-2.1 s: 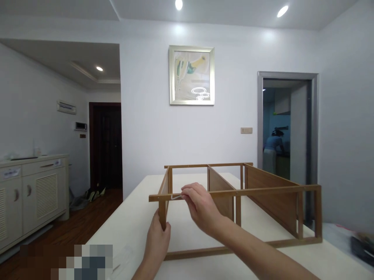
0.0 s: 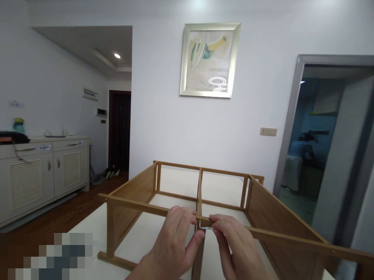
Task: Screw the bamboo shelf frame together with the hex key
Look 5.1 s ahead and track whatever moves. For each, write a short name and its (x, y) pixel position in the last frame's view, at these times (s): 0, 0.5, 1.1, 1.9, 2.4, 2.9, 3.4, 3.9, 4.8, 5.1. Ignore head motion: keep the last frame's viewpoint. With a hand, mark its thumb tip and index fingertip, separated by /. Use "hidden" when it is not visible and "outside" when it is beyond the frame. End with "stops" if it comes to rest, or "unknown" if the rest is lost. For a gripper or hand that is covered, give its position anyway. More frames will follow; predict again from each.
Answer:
silver hex key: (206, 228) (204, 226) (205, 227) (204, 227) (204, 227) (206, 228) (206, 228) (206, 230) (206, 230) (205, 240)
bamboo shelf frame: (200, 222) (187, 227) (194, 228) (193, 228) (193, 229) (194, 227) stops
right hand: (220, 233)/(210, 229) (212, 228)/(206, 224) (215, 228)/(206, 229) (217, 226)/(207, 229) (218, 228)/(208, 233) (218, 230)/(211, 233) (220, 235)/(210, 229) (218, 240)/(207, 228) (219, 236)/(208, 233) (219, 244)/(207, 243)

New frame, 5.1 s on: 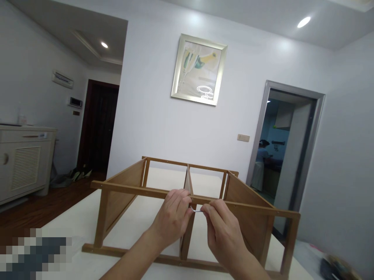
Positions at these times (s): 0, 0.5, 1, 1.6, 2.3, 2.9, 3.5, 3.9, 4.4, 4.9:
silver hex key: (198, 211) (188, 256) (183, 255) (183, 252) (182, 253) (182, 254) (179, 250) stops
left hand: (187, 207)/(193, 203) (183, 230)/(193, 224) (176, 260)/(182, 245) (181, 255)/(182, 246) (180, 254)/(181, 249) stops
right hand: (208, 213)/(199, 213) (203, 258)/(193, 258) (197, 256)/(188, 260) (195, 255)/(185, 256) (190, 253)/(184, 254) (188, 251)/(183, 251) (185, 248)/(180, 248) stops

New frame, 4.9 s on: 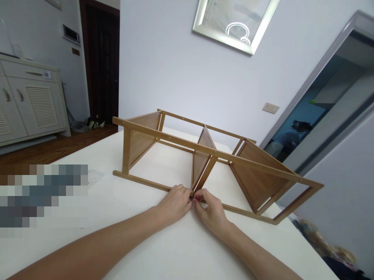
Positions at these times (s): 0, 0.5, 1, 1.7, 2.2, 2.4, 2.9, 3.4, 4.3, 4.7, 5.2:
silver hex key: (193, 199) (194, 198) (196, 200) (196, 201) (195, 202) (192, 206) (226, 210) (217, 219) (233, 243) (226, 247) (225, 243)
bamboo shelf frame: (204, 159) (204, 158) (204, 159) (204, 159) (204, 159) (203, 160) (196, 156) (191, 154) (179, 152) stops
left hand: (191, 199)/(192, 198) (193, 200)/(191, 196) (193, 200)/(190, 198) (192, 201)/(190, 199) (185, 195)/(191, 198) (181, 192)/(190, 198) (172, 183)/(180, 188) (170, 177)/(171, 180) (198, 216)/(199, 218) (210, 240)/(214, 222) (222, 244)/(216, 235)
right hand: (197, 199)/(195, 198) (198, 198)/(195, 195) (202, 198)/(199, 199) (204, 198)/(201, 199) (203, 200)/(195, 202) (201, 202)/(195, 205) (234, 213)/(228, 213) (226, 219)/(220, 222) (245, 254)/(235, 249) (239, 255)/(228, 249) (236, 251)/(226, 245)

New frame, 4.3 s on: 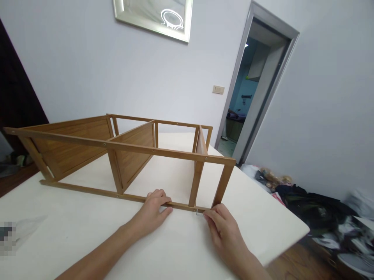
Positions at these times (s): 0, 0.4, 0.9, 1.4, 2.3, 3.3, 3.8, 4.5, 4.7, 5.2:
left hand: (171, 206)/(173, 206) (184, 220)/(186, 204) (195, 217)/(190, 213) (195, 216)/(190, 212) (196, 217)/(190, 212) (195, 216)/(190, 213) (193, 215)/(189, 214) (194, 217)/(189, 213) (195, 218)/(190, 213) (195, 215)/(189, 212)
right hand: (210, 216)/(202, 216) (206, 219)/(198, 219) (205, 217)/(197, 217) (205, 218)/(194, 214) (204, 218)/(195, 215) (203, 217)/(195, 217) (199, 214)/(195, 213) (202, 217)/(202, 225) (202, 217)/(198, 220) (202, 215)/(198, 214)

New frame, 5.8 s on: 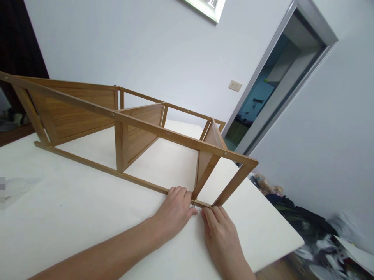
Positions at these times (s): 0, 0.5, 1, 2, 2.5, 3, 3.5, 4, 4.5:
silver hex key: (198, 209) (197, 209) (197, 209) (198, 207) (198, 207) (198, 207) (197, 206) (226, 195) (240, 160)
left hand: (195, 209)/(191, 204) (194, 207)/(191, 203) (194, 208)/(191, 203) (194, 206)/(191, 203) (193, 206)/(191, 203) (194, 206)/(192, 202) (194, 206)/(192, 202) (203, 197)/(200, 193) (230, 155)/(233, 145)
right hand: (207, 213)/(200, 215) (209, 215)/(198, 215) (209, 214)/(198, 210) (205, 207)/(201, 200) (206, 209)/(198, 205) (207, 210)/(199, 207) (209, 210)/(198, 208) (238, 199)/(230, 196) (252, 167)/(245, 163)

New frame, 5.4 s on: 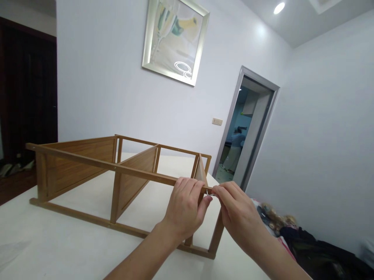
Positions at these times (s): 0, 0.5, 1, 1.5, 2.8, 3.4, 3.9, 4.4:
left hand: (208, 195)/(208, 187) (207, 194)/(208, 189) (207, 193)/(208, 189) (205, 192)/(208, 189) (207, 191)/(208, 187) (205, 194)/(209, 186) (205, 195)/(210, 187) (202, 199)/(207, 184)
right hand: (223, 194)/(211, 197) (228, 197)/(211, 197) (224, 190)/(212, 197) (217, 185)/(211, 193) (219, 204)/(212, 200) (213, 205)/(210, 201) stops

